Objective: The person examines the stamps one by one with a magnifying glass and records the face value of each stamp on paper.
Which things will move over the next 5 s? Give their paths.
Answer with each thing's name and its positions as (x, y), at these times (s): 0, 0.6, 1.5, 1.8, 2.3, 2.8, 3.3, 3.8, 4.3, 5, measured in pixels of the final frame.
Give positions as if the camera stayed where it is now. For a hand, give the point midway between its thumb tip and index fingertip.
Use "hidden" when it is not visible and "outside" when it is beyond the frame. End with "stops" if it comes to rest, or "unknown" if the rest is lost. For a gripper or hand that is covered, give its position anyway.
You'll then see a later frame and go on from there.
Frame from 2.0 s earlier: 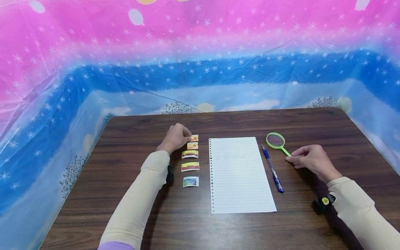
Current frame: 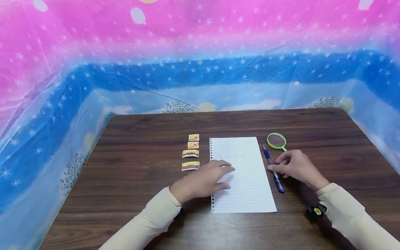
blue ballpoint pen: (273, 169) (274, 168) (280, 157) (280, 153) (279, 149) (280, 147) stops
left hand: (227, 175) (230, 191) stops
right hand: (265, 165) (266, 168) (271, 156) (272, 153) (273, 149) (273, 146) (273, 143) (271, 143) (266, 145) (258, 147)

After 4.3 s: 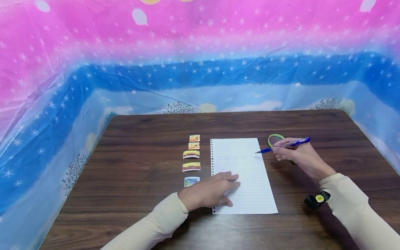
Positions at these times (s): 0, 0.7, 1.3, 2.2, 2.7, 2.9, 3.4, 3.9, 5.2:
right hand: (267, 147) (259, 148) (254, 150) (255, 152) (255, 150) stops

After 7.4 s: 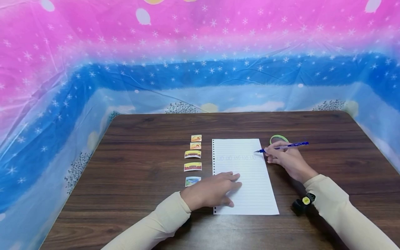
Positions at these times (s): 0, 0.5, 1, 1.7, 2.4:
blue ballpoint pen: (281, 147) (289, 147) (293, 151) (290, 154) (286, 160)
left hand: (232, 191) (230, 189) (219, 186) (209, 187) (206, 188)
right hand: (258, 148) (269, 146) (277, 148) (280, 151) (279, 159)

